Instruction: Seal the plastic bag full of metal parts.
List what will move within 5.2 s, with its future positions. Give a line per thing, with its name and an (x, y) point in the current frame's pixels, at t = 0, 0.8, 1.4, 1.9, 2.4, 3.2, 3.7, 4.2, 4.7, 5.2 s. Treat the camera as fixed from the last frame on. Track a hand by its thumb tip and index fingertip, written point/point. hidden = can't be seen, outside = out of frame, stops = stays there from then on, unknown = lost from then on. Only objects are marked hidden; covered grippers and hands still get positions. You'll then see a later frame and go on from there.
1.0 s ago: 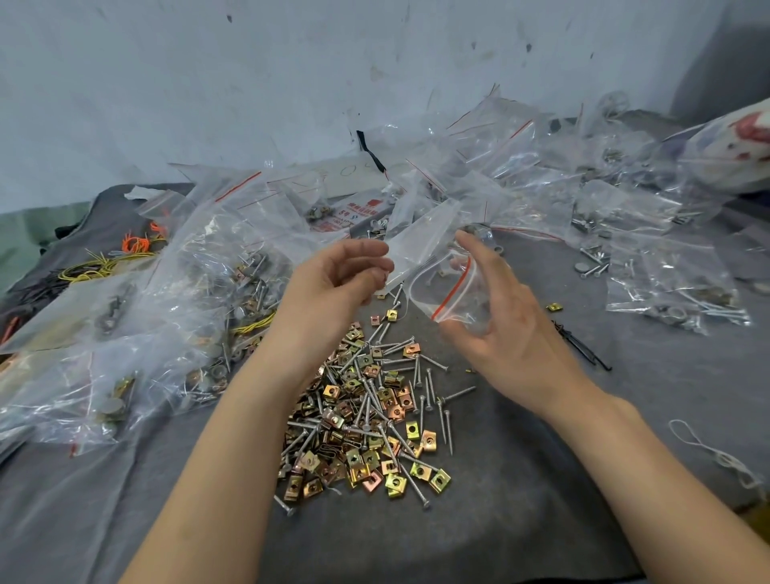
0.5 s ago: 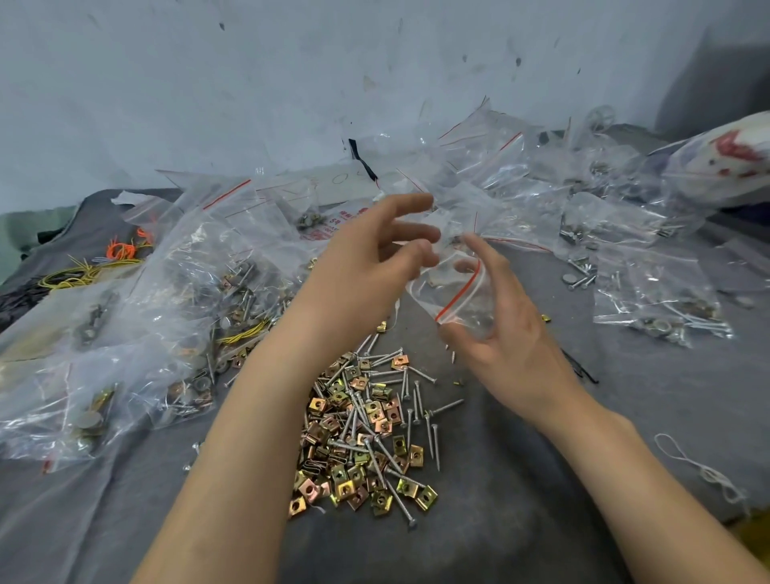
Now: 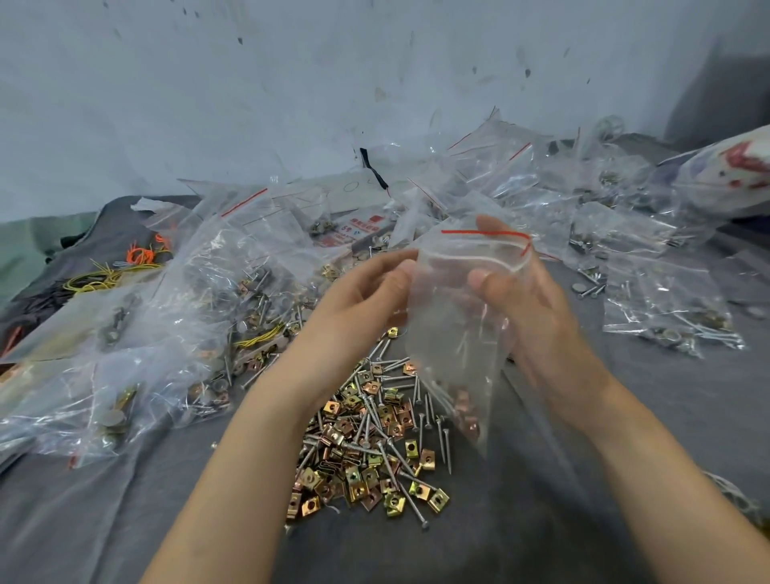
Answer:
clear zip bag with red stripe containing screws and clips: (458, 331) (442, 290) (440, 316) (444, 317) (446, 318) (453, 328) (452, 332) (449, 339) (445, 336) (443, 333)
left hand: (414, 269)/(428, 259) (410, 261)/(387, 282) (390, 264)/(397, 277) (378, 260)/(389, 271) (395, 262)/(403, 276) (421, 274)/(430, 285) (437, 282)/(435, 287) (433, 281)/(438, 276) (428, 271)/(430, 268) (426, 266)/(429, 272)
right hand: (466, 276)/(466, 227) (495, 249)/(473, 254) (494, 260)/(474, 268) (494, 261)/(473, 265) (494, 258)/(474, 262) (476, 266)/(462, 274) (471, 270)/(452, 273) (457, 279)/(443, 272) (463, 276)/(450, 278) (467, 277)/(460, 269)

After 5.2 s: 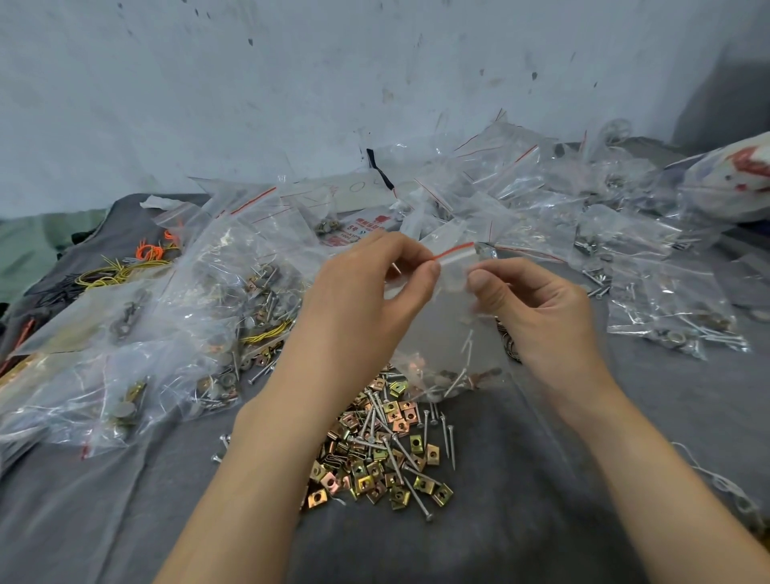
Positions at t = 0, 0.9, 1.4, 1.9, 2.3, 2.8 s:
clear zip bag with red stripe containing screws and clips: (450, 330) (451, 343) (455, 342) (460, 337) (485, 333) (502, 326)
left hand: (435, 264)/(437, 269) (455, 272)/(461, 275) (458, 273)/(461, 277) (459, 268)/(463, 270) (493, 274)/(484, 284) (532, 286)/(486, 300)
right hand: (474, 275)/(467, 267) (451, 293)/(448, 287) (462, 273)/(452, 268) (472, 259)/(460, 262) (500, 240)/(503, 259) (535, 212)/(531, 234)

